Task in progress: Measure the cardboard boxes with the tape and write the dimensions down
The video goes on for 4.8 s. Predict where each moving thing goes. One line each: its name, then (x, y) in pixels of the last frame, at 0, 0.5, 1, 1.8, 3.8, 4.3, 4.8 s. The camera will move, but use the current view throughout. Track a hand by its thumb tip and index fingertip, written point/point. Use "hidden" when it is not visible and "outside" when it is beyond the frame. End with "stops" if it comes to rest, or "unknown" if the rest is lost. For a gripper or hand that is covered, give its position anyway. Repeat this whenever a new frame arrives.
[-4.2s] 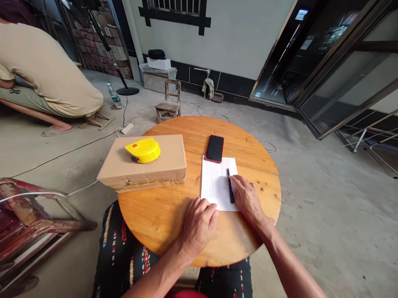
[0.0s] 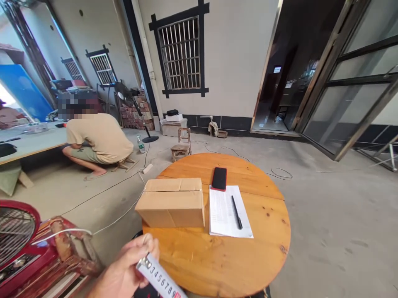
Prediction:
brown cardboard box: (172, 202) (172, 202) (179, 200) (179, 201) (181, 200) (180, 200) (181, 193)
yellow tape measure: (163, 281) hidden hidden (219, 184) hidden hidden (204, 190)
left hand: (154, 242)/(147, 259) (133, 224)/(136, 235) (146, 200)/(137, 187) (147, 200)/(148, 190) (150, 208)/(152, 191) (149, 212)/(137, 196) (145, 209)/(137, 194)

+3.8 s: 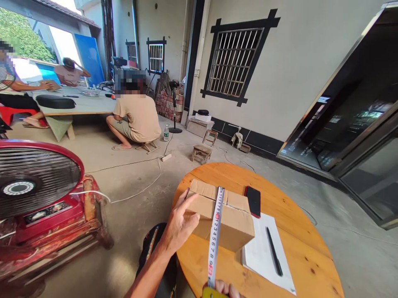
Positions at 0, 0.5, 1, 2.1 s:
brown cardboard box: (220, 214) (219, 214) (219, 205) (216, 198)
yellow tape measure: hidden hidden (258, 218) (230, 259)
left hand: (195, 213)/(199, 195) (193, 217)/(181, 194) (190, 213)/(182, 192) (190, 205)/(193, 194)

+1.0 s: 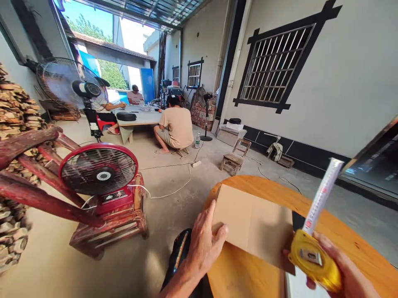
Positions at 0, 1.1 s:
brown cardboard box: (254, 227) (251, 216)
yellow tape measure: (315, 260) outside
left hand: (222, 227)/(214, 202) (222, 219)/(225, 207)
right hand: (306, 230)/(296, 228) (266, 262)/(251, 279)

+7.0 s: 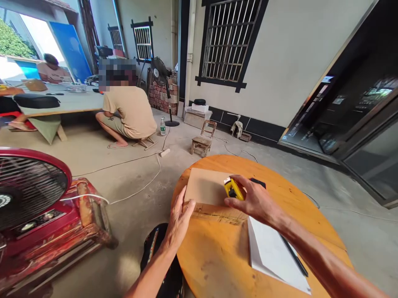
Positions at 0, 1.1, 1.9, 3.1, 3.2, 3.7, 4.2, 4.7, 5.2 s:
yellow tape measure: (234, 190) (223, 187) stops
black pen: (294, 256) (292, 248) (319, 261) (320, 274) (315, 281) (320, 289) (334, 290) (318, 278) (322, 290)
left hand: (192, 199)/(187, 186) (292, 292)/(307, 274) (268, 290)/(276, 285) (268, 291)/(273, 284) (269, 290)/(275, 286) (276, 286)/(287, 289) (277, 287)/(286, 288) (278, 285)/(283, 280) (279, 282)/(285, 281)
right hand: (228, 198)/(229, 181) (299, 248)/(296, 250) (324, 263)/(310, 249) (317, 274)/(305, 264) (312, 279)/(301, 270) (316, 281)/(313, 290) (320, 277)/(310, 278) (303, 263)/(298, 271) (299, 267)/(295, 274)

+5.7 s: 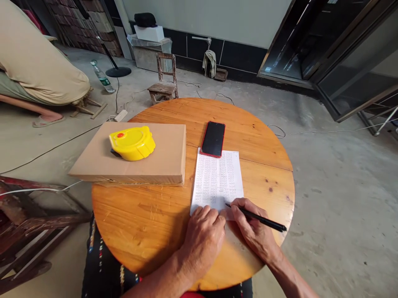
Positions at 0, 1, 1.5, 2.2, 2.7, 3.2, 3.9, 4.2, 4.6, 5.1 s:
left hand: (217, 221)/(222, 228) (218, 220)/(222, 225) (218, 219)/(223, 223) (219, 219)/(224, 220) (219, 220)/(222, 225) (220, 219)/(226, 215) (219, 219)/(224, 217) (219, 219)/(225, 217) (219, 219)/(225, 217) (220, 219)/(227, 212)

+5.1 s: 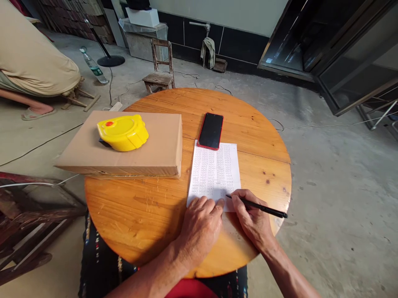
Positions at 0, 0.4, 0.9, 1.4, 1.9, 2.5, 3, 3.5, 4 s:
black pen: (257, 206) (257, 206) (256, 206) (259, 206) (256, 205) (257, 206) (267, 206) (246, 189) (231, 184)
left hand: (217, 210)/(224, 203) (217, 210)/(224, 202) (217, 210)/(224, 202) (218, 210)/(225, 203) (218, 210)/(225, 203) (217, 210)/(224, 203) (217, 209)/(223, 206) (217, 211)/(221, 215) (214, 214)/(222, 217)
right hand: (235, 196)/(232, 200) (235, 196)/(232, 200) (234, 197)/(231, 202) (238, 196)/(234, 201) (235, 195)/(232, 200) (235, 197)/(233, 202) (245, 191)/(241, 189) (240, 186)/(234, 170) (249, 202)/(236, 187)

